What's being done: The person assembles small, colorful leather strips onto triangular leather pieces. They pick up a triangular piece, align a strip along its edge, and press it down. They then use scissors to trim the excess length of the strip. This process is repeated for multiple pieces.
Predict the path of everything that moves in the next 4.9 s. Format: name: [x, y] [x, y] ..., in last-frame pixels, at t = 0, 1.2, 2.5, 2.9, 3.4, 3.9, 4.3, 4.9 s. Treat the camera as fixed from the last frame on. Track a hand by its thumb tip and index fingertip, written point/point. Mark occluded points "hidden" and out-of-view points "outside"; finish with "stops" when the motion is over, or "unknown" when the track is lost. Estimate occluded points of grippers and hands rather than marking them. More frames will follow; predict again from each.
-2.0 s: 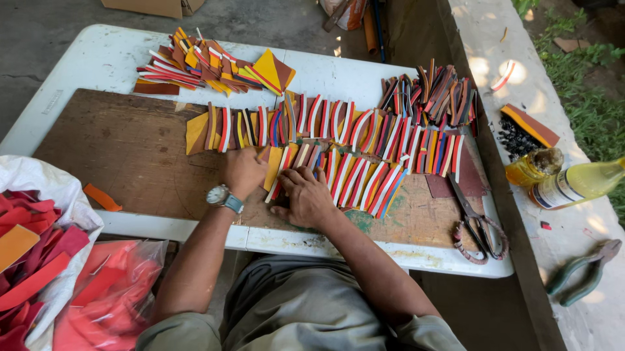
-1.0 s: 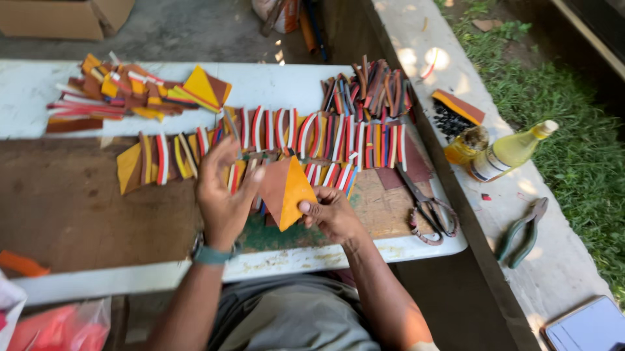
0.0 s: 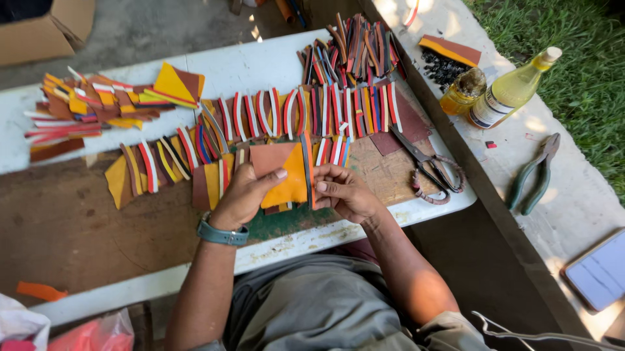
brown and yellow diagonally split leather piece: [280, 175] [289, 180] [303, 201] [302, 201] [292, 199] [294, 164] [288, 185] [292, 182]
orange and black leather strip: [309, 171] [319, 179] [329, 198] [327, 198] [317, 194] [324, 169] [321, 175] [322, 176]
left hand: [282, 174]/[288, 161] [295, 205]/[299, 188] [320, 180]/[309, 170] [318, 182]/[305, 172] [304, 192]/[303, 182] [307, 189]/[305, 167] [287, 189]/[298, 162] [300, 183]/[304, 155]
right hand: [321, 183]/[311, 174] [328, 203]/[321, 184] [334, 176]/[334, 175] [329, 178]/[332, 178] [318, 183]/[319, 182] [326, 159]/[329, 158] [321, 180]/[322, 175] [326, 177]/[318, 177]

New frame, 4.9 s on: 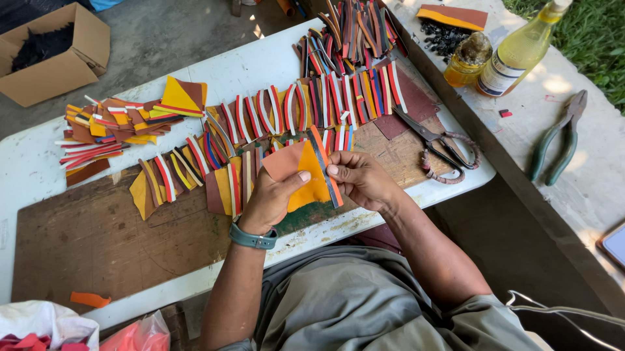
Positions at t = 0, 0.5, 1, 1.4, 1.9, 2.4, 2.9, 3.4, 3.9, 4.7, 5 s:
brown and yellow diagonally split leather piece: [300, 175] [319, 146] [296, 145] [301, 140] [301, 143] [308, 163] [308, 166] [312, 161] [308, 166] [315, 191] [316, 190]
orange and black leather strip: [326, 168] [348, 146] [326, 141] [332, 141] [331, 145] [338, 160] [335, 164] [336, 156] [335, 170] [341, 188] [340, 185]
left hand: [307, 176]/[309, 148] [315, 186]/[317, 157] [311, 169]/[312, 158] [315, 170]/[311, 156] [315, 171]/[311, 158] [314, 187]/[315, 170] [324, 183]/[320, 165] [322, 174]/[314, 161] [317, 172]/[316, 157] [321, 173]/[323, 160] [321, 171]/[324, 159]
right hand: [333, 168]/[326, 168] [338, 168]/[337, 167] [334, 171]/[325, 164] [337, 164]/[331, 163] [335, 173]/[331, 169] [334, 187]/[334, 177] [343, 174]/[345, 176] [338, 175]/[347, 176] [340, 166]/[334, 167] [344, 172]/[344, 174] [339, 171]/[343, 174]

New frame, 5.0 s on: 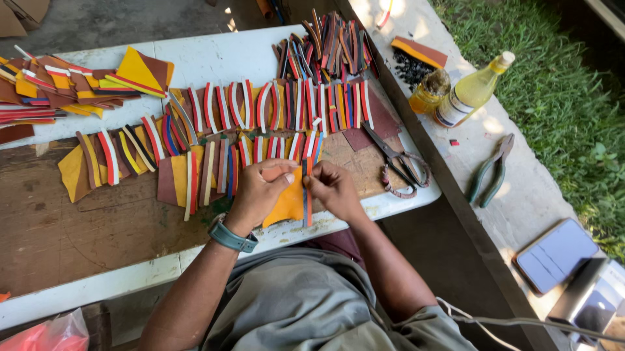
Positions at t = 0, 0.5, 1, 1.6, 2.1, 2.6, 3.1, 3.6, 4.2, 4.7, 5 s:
brown and yellow diagonally split leather piece: [283, 195] [290, 185] [294, 153] [299, 134] [301, 130] [314, 101] [336, 90] [342, 97] stops
orange and black leather strip: [308, 192] [317, 188] [302, 181] [303, 163] [299, 156] [319, 128] [339, 121] [344, 125] [339, 126] stops
scissors with wrapped handles: [395, 161] [395, 161] [395, 161] [395, 161] [399, 165] [416, 162] [366, 161] stops
left hand: [291, 177]/[295, 165] [279, 182]/[286, 174] [262, 155]/[274, 144] [310, 154]/[309, 145] [301, 149]/[299, 137] [331, 131]/[327, 118] [352, 123]/[350, 112] [357, 123]/[347, 112] [354, 123]/[346, 115] stops
right hand: [307, 178]/[311, 182] [322, 162]/[320, 165] [332, 159]/[329, 159] [362, 157]/[359, 156] [413, 194]/[413, 175] [387, 190]/[391, 193] [349, 177]/[347, 180] [341, 175]/[345, 183] stops

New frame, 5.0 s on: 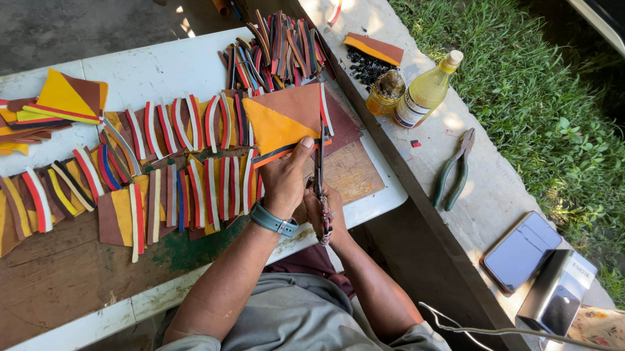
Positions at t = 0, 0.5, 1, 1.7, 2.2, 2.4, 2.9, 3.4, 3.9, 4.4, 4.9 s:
brown and yellow diagonally split leather piece: [283, 118] [284, 118] [189, 116] [61, 108] [82, 102] stops
orange and black leather strip: [286, 151] [286, 152] [181, 149] [53, 125] [73, 119] stops
scissors with wrapped handles: [320, 181] [320, 179] [370, 164] [362, 166] [348, 174] [347, 181] [372, 164] stops
brown and yellow leather piece: [116, 217] [116, 217] [116, 217] [116, 217] [116, 217] [116, 217] [116, 217] [118, 221] [50, 238] [169, 232] [265, 209]
red and cream leather strip: [137, 222] [137, 222] [137, 222] [137, 222] [137, 222] [137, 222] [137, 222] [137, 222] [85, 236] [181, 250] [286, 201]
left hand: [306, 143]/[299, 133] [308, 144]/[298, 129] [195, 142]/[200, 141] [84, 121]/[21, 120] [30, 204]/[12, 204] [50, 225]/[41, 220] [138, 213]/[120, 203] [137, 225]/[91, 213] [71, 237]/[45, 229] [175, 226]/[159, 202] [268, 212]/[281, 190]
right hand: [304, 190]/[309, 201] [304, 187]/[303, 200] [365, 184]/[371, 168] [357, 183]/[369, 165] [351, 195]/[356, 172] [346, 191]/[345, 185] [231, 243]/[223, 231] [174, 267]/[152, 237] [170, 269]/[148, 243] [208, 256]/[196, 239] [286, 206]/[283, 198]

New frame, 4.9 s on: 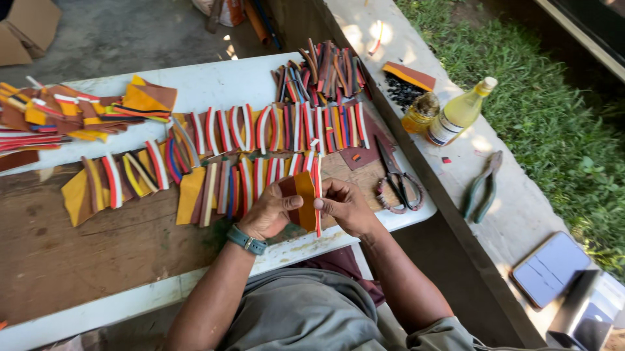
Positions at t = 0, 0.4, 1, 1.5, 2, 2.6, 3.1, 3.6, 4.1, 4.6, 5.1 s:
brown and yellow leather piece: [298, 200] [317, 190] [332, 178] [327, 172] [324, 175] [323, 170] [325, 172] [326, 172] [332, 167] stops
red and cream leather strip: [317, 195] [337, 193] [349, 172] [341, 174] [340, 174] [344, 171] [344, 171] [339, 169] [347, 160] stops
left hand: [301, 204]/[312, 187] [315, 205]/[316, 181] [310, 198]/[313, 182] [308, 201]/[307, 173] [309, 203]/[307, 172] [310, 201]/[307, 173] [311, 200]/[307, 173] [314, 199]/[306, 173] [317, 204]/[319, 181] [321, 202]/[315, 179] [329, 205]/[325, 181]
right hand: [316, 201]/[313, 195] [332, 210]/[331, 207] [344, 203]/[337, 181] [335, 210]/[333, 179] [333, 211]/[333, 177] [337, 206]/[338, 174] [337, 205]/[338, 175] [334, 206]/[337, 175] [332, 201]/[337, 173] [336, 201]/[336, 173] [332, 202]/[332, 182]

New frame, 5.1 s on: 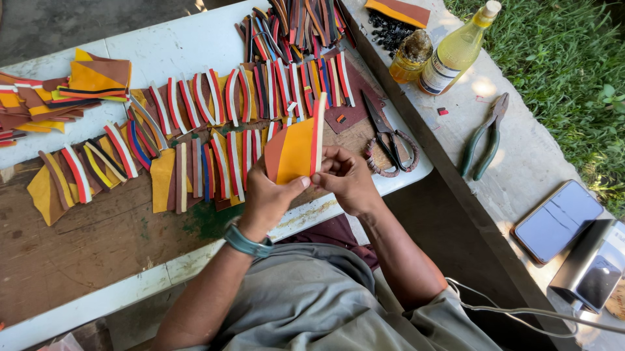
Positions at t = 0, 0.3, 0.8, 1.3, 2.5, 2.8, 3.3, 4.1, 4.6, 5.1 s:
brown and yellow leather piece: [290, 153] [282, 171] [291, 166] [287, 178] [291, 174] [291, 174] [294, 174] [290, 192] [290, 193] [293, 189]
red and cream leather strip: [317, 137] [306, 144] [314, 152] [312, 158] [317, 161] [316, 162] [315, 169] [314, 181] stops
left hand: [311, 180]/[305, 154] [293, 187]/[304, 147] [302, 179]/[303, 158] [301, 182]/[305, 161] [301, 171]/[295, 159] [301, 171]/[294, 159] [305, 172]/[296, 156] [301, 172]/[305, 165] [304, 172]/[304, 167] [307, 168]/[306, 167]
right hand: [315, 177]/[315, 153] [315, 188]/[315, 162] [319, 181]/[317, 168] [311, 187]/[314, 172] [317, 173]/[317, 168] [316, 174]/[316, 168] [314, 175]/[318, 175] [316, 173]/[316, 167] stops

